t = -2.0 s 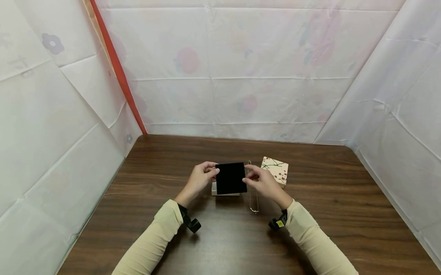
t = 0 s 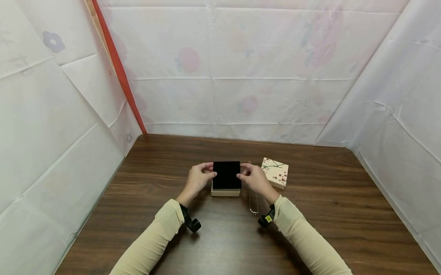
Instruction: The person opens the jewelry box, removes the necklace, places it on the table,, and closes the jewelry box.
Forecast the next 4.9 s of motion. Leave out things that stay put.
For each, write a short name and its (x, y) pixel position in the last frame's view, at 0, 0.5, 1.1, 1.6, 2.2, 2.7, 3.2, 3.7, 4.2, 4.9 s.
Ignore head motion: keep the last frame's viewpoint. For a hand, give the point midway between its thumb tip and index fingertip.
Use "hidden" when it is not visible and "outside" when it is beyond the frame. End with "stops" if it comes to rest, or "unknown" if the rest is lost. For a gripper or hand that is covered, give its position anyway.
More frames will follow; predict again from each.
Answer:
left hand: (209, 169) (209, 171) (208, 172) (211, 175) (212, 176) (212, 178) (214, 182) stops
right hand: (232, 171) (231, 172) (230, 172) (228, 176) (226, 178) (226, 179) stops

